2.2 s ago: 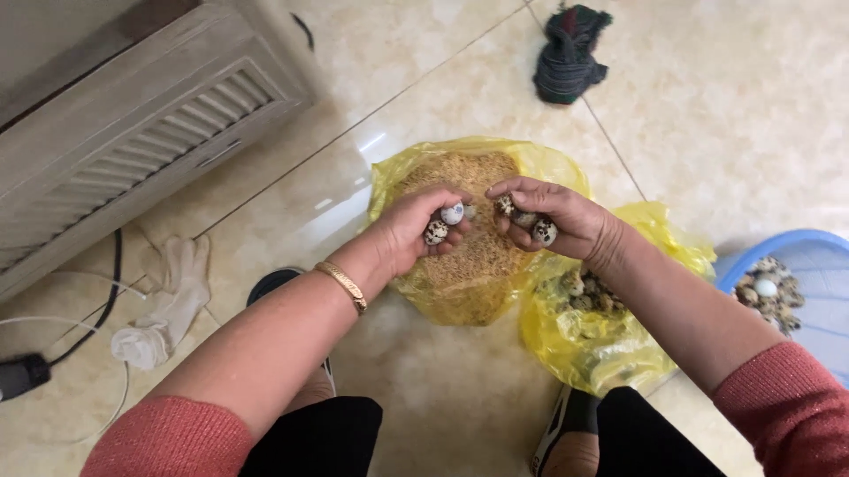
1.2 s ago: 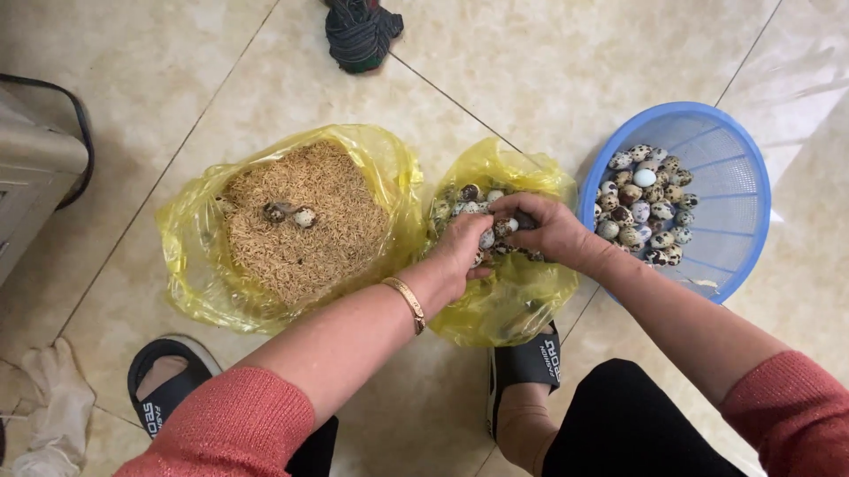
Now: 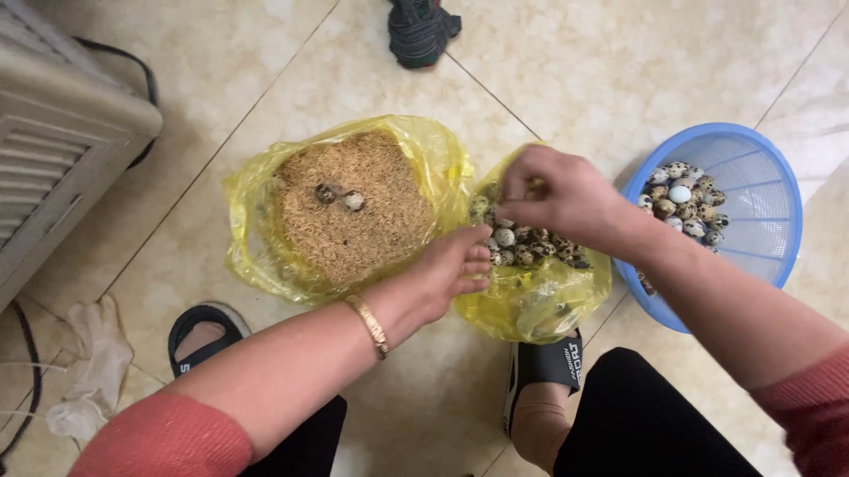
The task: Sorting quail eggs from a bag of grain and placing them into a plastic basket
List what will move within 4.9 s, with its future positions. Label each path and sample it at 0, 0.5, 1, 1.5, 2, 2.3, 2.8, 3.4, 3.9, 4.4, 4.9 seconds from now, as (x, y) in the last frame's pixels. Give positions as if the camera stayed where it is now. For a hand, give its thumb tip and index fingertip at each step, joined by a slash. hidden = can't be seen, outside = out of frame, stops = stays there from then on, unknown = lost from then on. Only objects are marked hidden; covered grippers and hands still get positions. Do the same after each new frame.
speckled quail egg: hidden hidden (539, 226) (543, 229) (558, 231) (706, 226) (676, 277) (672, 290) (672, 290) hidden hidden
left hand: (485, 225)/(484, 233) (421, 270)/(428, 276) (418, 277)/(422, 284) (429, 284)/(433, 289) (436, 281)/(441, 285) (432, 289)/(444, 293) (440, 288)/(453, 292) (440, 288)/(453, 291) (446, 281)/(458, 283) (432, 286)/(444, 284) (333, 205)/(343, 195)
right hand: (504, 216)/(517, 203) (544, 223)/(544, 216) (536, 237)/(540, 218) (555, 241)/(548, 213) (566, 239)/(567, 217) (713, 232)/(718, 216) (679, 292)/(680, 281) (718, 274)/(713, 272) (694, 275)/(718, 270) (565, 240)/(555, 210) (390, 199)/(381, 179)

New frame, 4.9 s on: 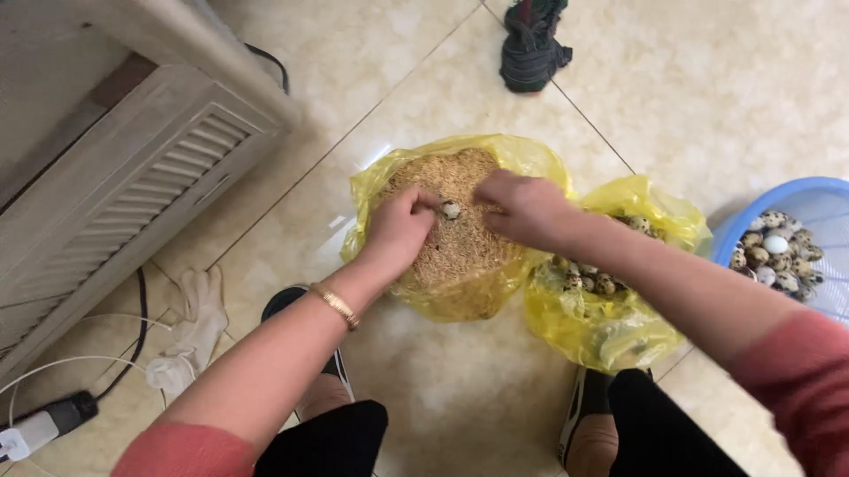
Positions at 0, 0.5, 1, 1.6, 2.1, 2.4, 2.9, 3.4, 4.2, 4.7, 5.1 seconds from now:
left hand: (435, 217)/(443, 209) (420, 180)/(429, 163) (407, 172)/(417, 159) (399, 179)/(400, 163) (398, 168)/(403, 157) (403, 170)/(406, 178) (413, 166)/(411, 176) (404, 169)/(403, 175) (416, 173)/(411, 169) (416, 170)/(412, 167) (404, 176)/(405, 173)
right hand: (484, 219)/(477, 200) (468, 171)/(461, 176) (456, 169)/(446, 162) (435, 177)/(428, 164) (415, 179)/(425, 168) (423, 181)/(428, 176) (433, 183)/(443, 180) (434, 172)/(419, 159) (450, 208)/(439, 190) (444, 191)/(424, 179) (448, 185)/(439, 178)

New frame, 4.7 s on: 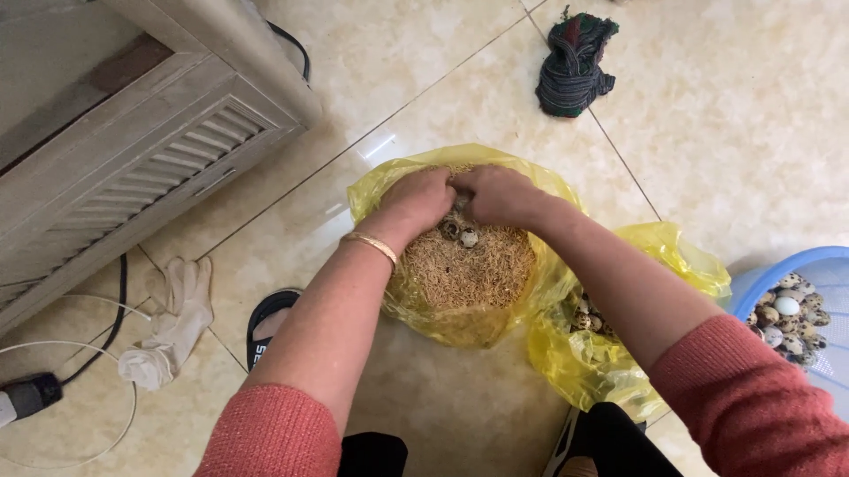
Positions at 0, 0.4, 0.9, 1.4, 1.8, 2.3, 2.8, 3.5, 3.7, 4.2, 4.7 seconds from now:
handful of quail eggs: hidden hidden hidden hidden hidden hidden (428, 211) (433, 197) (428, 201) (410, 210) (412, 217)
handful of quail eggs: hidden hidden hidden hidden hidden hidden (454, 204) (455, 203) (457, 213) (462, 220) (479, 217)
left hand: (450, 187)/(443, 181) (439, 191)/(437, 188) (439, 199)/(436, 194) (438, 210)/(438, 202) (428, 214)/(428, 204) (445, 191)/(432, 197) (439, 196)/(429, 197) (442, 215)/(424, 215) (442, 220)/(422, 221) (425, 183)/(422, 189) (436, 185)/(433, 189)
right hand: (472, 209)/(451, 193) (481, 205)/(469, 195) (478, 209)/(461, 205) (468, 208)/(451, 200) (458, 221)/(444, 209) (462, 212)/(450, 210) (463, 198)/(444, 190) (458, 211)/(458, 205) (455, 210)/(453, 205) (447, 225)/(438, 213) (457, 203)/(445, 193)

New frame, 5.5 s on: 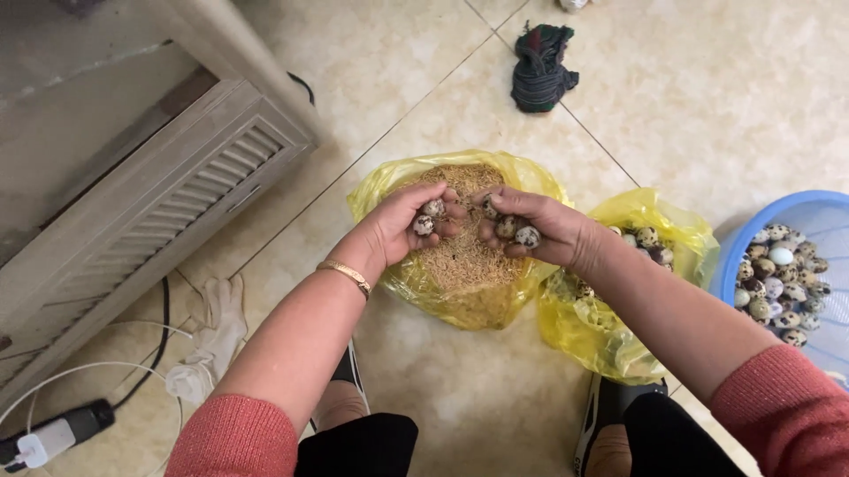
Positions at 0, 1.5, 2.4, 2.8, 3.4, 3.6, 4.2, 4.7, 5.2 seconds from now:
yellow plastic bag of quail eggs: (624, 285) (624, 285) (624, 285) (658, 305) (647, 306) (637, 301) (621, 298) stops
handful of quail eggs: (428, 217) (642, 292) (660, 294) hidden hidden hidden hidden hidden hidden
handful of quail eggs: (509, 225) (650, 284) hidden hidden hidden hidden hidden hidden hidden
left hand: (446, 182)/(448, 195) (675, 256)/(650, 263) (673, 256)/(645, 260) (691, 337)/(651, 317) (621, 405)/(602, 375) (603, 359)/(581, 349) (451, 223)/(458, 224) (452, 222)/(458, 221) (456, 235)/(456, 238)
right hand: (492, 196)/(479, 198) (641, 285)/(642, 261) (665, 320)/(674, 272) (702, 338)/(696, 305) (560, 243)/(548, 236) (492, 223)/(483, 219) (482, 209)/(474, 209) (480, 221)/(474, 213) (486, 234)/(474, 220)

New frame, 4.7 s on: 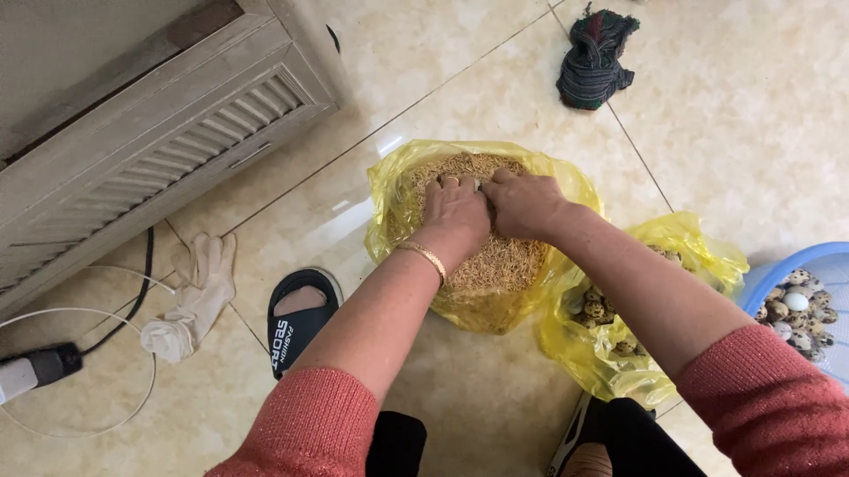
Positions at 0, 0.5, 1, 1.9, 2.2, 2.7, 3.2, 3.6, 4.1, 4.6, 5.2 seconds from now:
left hand: (473, 209)/(476, 208) (475, 224)/(471, 226) (489, 226)/(482, 233) (494, 229)/(487, 232) (481, 219)/(484, 225) (476, 223)/(491, 217) (481, 229)/(493, 213) (489, 231)/(495, 219) (480, 233)/(483, 235) (501, 204)/(488, 209) (480, 178)/(476, 196)
right hand: (499, 211)/(491, 200) (504, 225)/(490, 208) (498, 246)/(507, 239) (501, 254)/(498, 245) (520, 231)/(519, 232) (507, 240)/(506, 225) (530, 248)/(523, 236) (527, 252)/(520, 240) (526, 256)/(521, 227) (513, 219)/(516, 225) (508, 211)/(506, 221)

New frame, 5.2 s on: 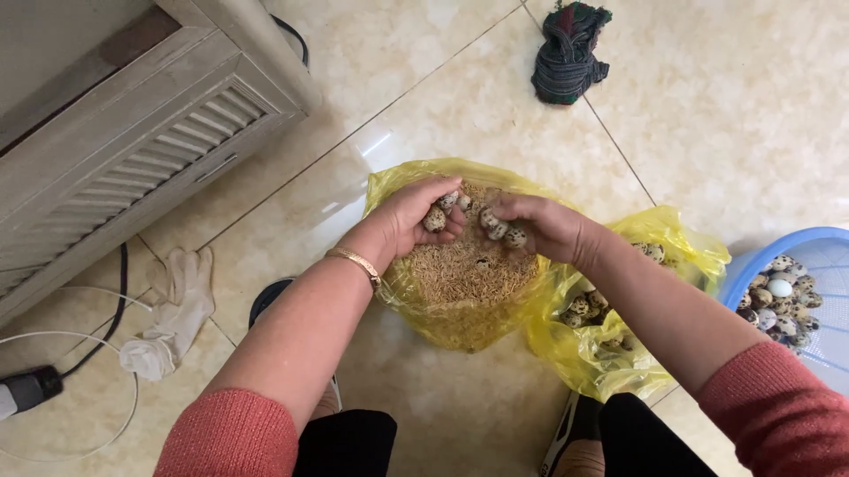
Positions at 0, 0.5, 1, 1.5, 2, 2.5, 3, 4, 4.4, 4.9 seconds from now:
yellow plastic bag of grain: (462, 252) (462, 252) (462, 252) (462, 252) (462, 252) (462, 252) (462, 252) (474, 230) (477, 221) (475, 219)
handful of quail eggs: (444, 209) (448, 216) (454, 226) (634, 295) (643, 274) (638, 280) hidden hidden hidden hidden
handful of quail eggs: (501, 228) (500, 235) (543, 226) (665, 280) (647, 284) (654, 280) hidden hidden hidden hidden
left hand: (458, 175)/(456, 194) (465, 185)/(460, 192) (477, 193)/(474, 192) (656, 283)/(660, 268) (646, 280)/(642, 251) (630, 302)/(645, 269) (635, 298)/(653, 264) (509, 326)/(518, 315) (507, 333)/(509, 321) (509, 273)/(507, 274)
right hand: (486, 207)/(486, 217) (485, 196)/(477, 218) (526, 214)/(509, 203) (653, 297)/(650, 276) (635, 287)/(637, 260) (642, 306)/(640, 270) (664, 300)/(660, 270) (548, 227)/(546, 223) (521, 224)/(511, 216) (537, 213)/(530, 207)

